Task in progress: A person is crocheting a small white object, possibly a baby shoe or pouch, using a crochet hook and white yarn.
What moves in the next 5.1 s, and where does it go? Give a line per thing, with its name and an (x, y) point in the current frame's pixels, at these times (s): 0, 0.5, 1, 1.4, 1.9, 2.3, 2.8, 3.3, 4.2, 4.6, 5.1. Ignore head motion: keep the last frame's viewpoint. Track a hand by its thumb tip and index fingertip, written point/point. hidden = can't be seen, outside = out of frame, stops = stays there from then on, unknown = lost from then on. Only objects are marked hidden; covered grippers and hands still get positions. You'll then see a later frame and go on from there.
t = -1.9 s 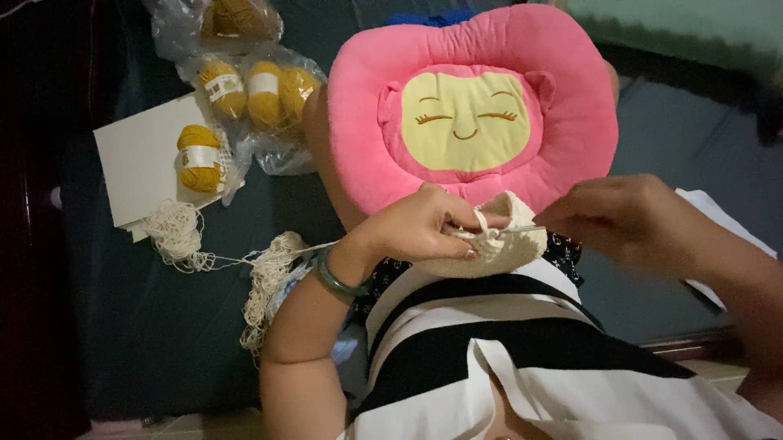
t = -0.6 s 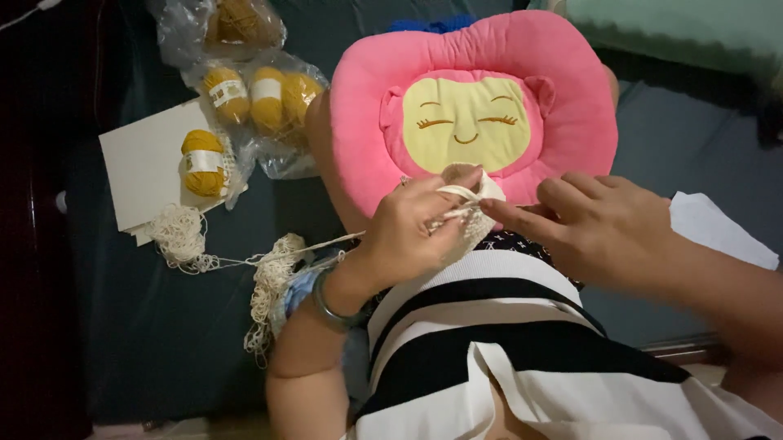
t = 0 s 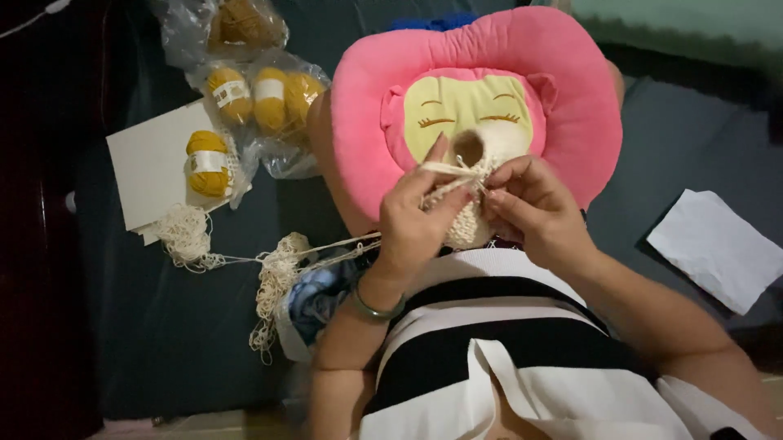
white crocheted pouch: (482, 177) (487, 205) (487, 220) (494, 215) (489, 210) (489, 213) (499, 214) (487, 227) (466, 177) (493, 201) (501, 196)
metal crochet hook: (487, 187) (498, 193) (525, 200) (515, 206) (507, 210) (505, 208) (525, 218) (497, 206) hidden hidden (506, 209)
left hand: (466, 190)/(459, 173) (468, 208)/(471, 190) (472, 211)/(490, 198) (497, 224)/(490, 200) (492, 223)/(483, 208) (484, 227)/(479, 209) (476, 214)/(512, 189) (490, 230)/(502, 202) (477, 197)/(491, 162) (482, 214)/(476, 201) (497, 221)/(502, 216)
right hand: (494, 195)/(493, 176) (534, 199)/(509, 197) (550, 205)/(542, 207) (529, 210)/(520, 200) (514, 217)/(511, 202) (533, 209)/(513, 210) (571, 219)/(535, 220) (537, 218)/(505, 203) (546, 210)/(497, 198) (520, 197)/(496, 193) (548, 216)/(516, 203)

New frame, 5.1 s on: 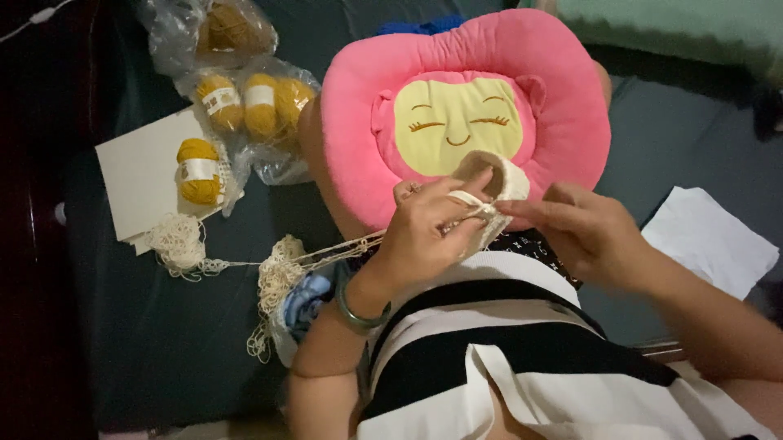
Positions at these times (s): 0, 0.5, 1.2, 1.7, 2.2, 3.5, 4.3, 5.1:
white crocheted pouch: (492, 198) (488, 212) (483, 237) (482, 242) (483, 245) (491, 246) (492, 247) (513, 251)
metal crochet hook: (497, 210) (481, 213) (506, 211) (514, 214) (514, 218) (526, 215) (536, 231) (534, 226)
left hand: (488, 223)/(493, 218) (481, 224)/(493, 210) (478, 234)/(478, 216) (483, 237)/(489, 228) (490, 242)/(466, 238) (496, 241)/(483, 231) (496, 256)/(502, 240) (483, 246)/(486, 250)
right hand: (539, 216)/(507, 204) (528, 223)/(492, 204) (532, 210)/(511, 206) (548, 209)/(528, 211) (546, 212)/(519, 215) (540, 214)/(561, 229) (574, 237)/(561, 228) (565, 228)/(553, 227)

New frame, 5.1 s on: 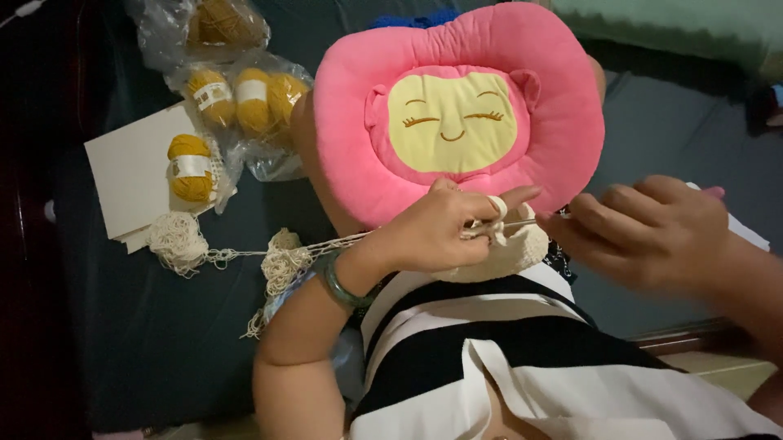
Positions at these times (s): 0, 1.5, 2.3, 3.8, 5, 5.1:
white crocheted pouch: (508, 247) (461, 243) (434, 159) (485, 192) (481, 224) (481, 224)
metal crochet hook: (529, 221) (482, 205) hidden hidden (495, 220) (491, 216)
left hand: (478, 242)/(480, 246) (442, 227)/(458, 219) (452, 184)/(468, 144) (487, 210)/(489, 189) (479, 230)/(459, 232) (480, 231)/(501, 214)
right hand: (559, 224)/(548, 222) (512, 211)/(478, 200) (531, 197)/(483, 179) (516, 210)/(513, 187) (532, 229)/(493, 213) (531, 224)/(494, 209)

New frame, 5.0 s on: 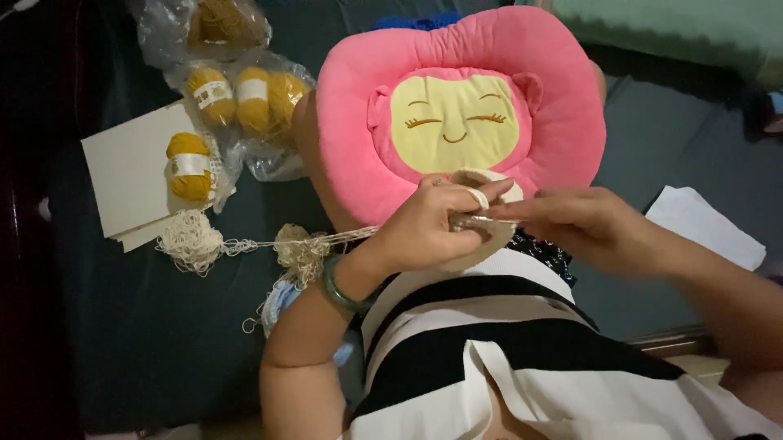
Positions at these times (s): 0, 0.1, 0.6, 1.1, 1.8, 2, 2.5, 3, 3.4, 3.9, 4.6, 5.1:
white crocheted pouch: (485, 224) (485, 224) (464, 200) (433, 169) (460, 182) (473, 180) (474, 210) (472, 205) (473, 221) (467, 200) (437, 176) (450, 192)
metal crochet hook: (499, 220) (494, 215) (479, 208) (486, 181) (505, 198) (493, 202) (505, 200) (512, 220) (499, 211) (480, 212) (483, 179) (503, 206)
left hand: (482, 230)/(463, 231) (483, 231)/(505, 214) (462, 212)/(465, 214) (468, 190)/(455, 149) (473, 199)/(484, 201) (468, 207)/(472, 210) (469, 211)/(473, 174) (475, 238)/(501, 201) (482, 226)/(445, 224) (460, 216)/(483, 176) (465, 194)/(459, 147) (459, 217)/(483, 199)
right hand: (535, 230)/(497, 212) (535, 225)/(498, 209) (546, 214)/(492, 210) (498, 186)/(486, 169) (543, 198)/(522, 196) (509, 206)/(486, 190) (529, 201)/(512, 193) (533, 219)/(534, 218) (527, 220)/(494, 200) (552, 205)/(493, 210) (491, 188)/(485, 167) (538, 203)/(523, 206)

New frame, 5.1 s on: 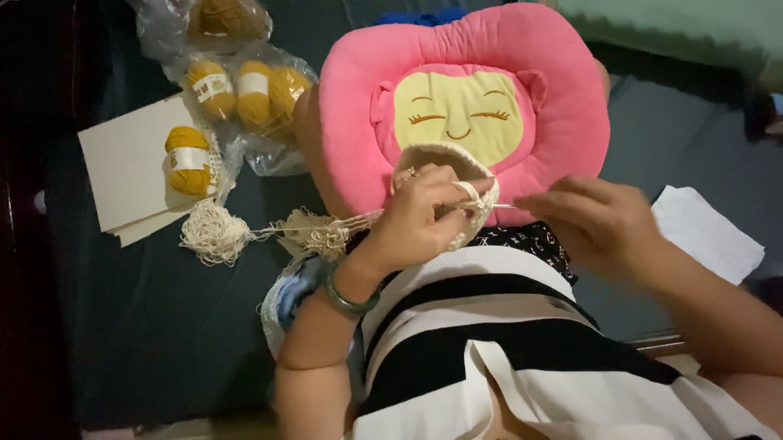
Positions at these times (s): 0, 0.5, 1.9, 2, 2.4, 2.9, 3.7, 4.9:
white crocheted pouch: (453, 191) (465, 191) (475, 203) (474, 207) (473, 204) (475, 201) (472, 206) (458, 186)
metal crochet hook: (507, 205) (510, 201) (516, 208) (516, 208) (528, 215) (537, 230) (493, 214) (519, 200)
left hand: (462, 216)/(486, 198) (488, 215)/(478, 175) (487, 217)/(456, 223) (478, 222)/(455, 222) (478, 233)/(455, 223) (508, 236)/(468, 233) (477, 221)/(499, 185) (471, 214)/(479, 207)
right hand: (542, 202)/(527, 205) (514, 215)/(495, 188) (522, 209)/(529, 211) (541, 209)/(529, 209) (555, 212)/(556, 216) (556, 237)/(540, 224) (574, 204)/(511, 214) (565, 216)/(543, 211)

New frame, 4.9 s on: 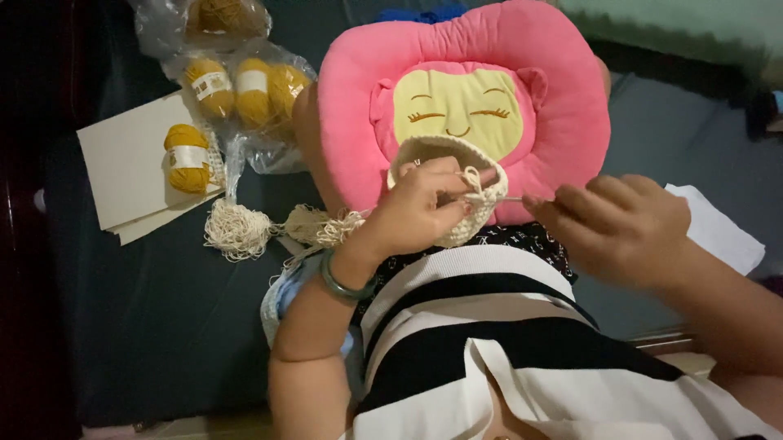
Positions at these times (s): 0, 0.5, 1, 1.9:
white crocheted pouch: (455, 186) (469, 199) (465, 205) (457, 200)
metal crochet hook: (516, 199) (517, 209) (486, 217) (486, 207)
loose tangle of white yarn: (338, 231) (338, 231) (338, 231) (272, 259)
left hand: (469, 214)/(477, 206) (475, 223)/(484, 218) (434, 194)/(449, 184) (231, 246)/(232, 225)
right hand: (562, 215)/(541, 211) (516, 207)/(500, 194) (520, 209)/(491, 211) (517, 209)/(490, 204)

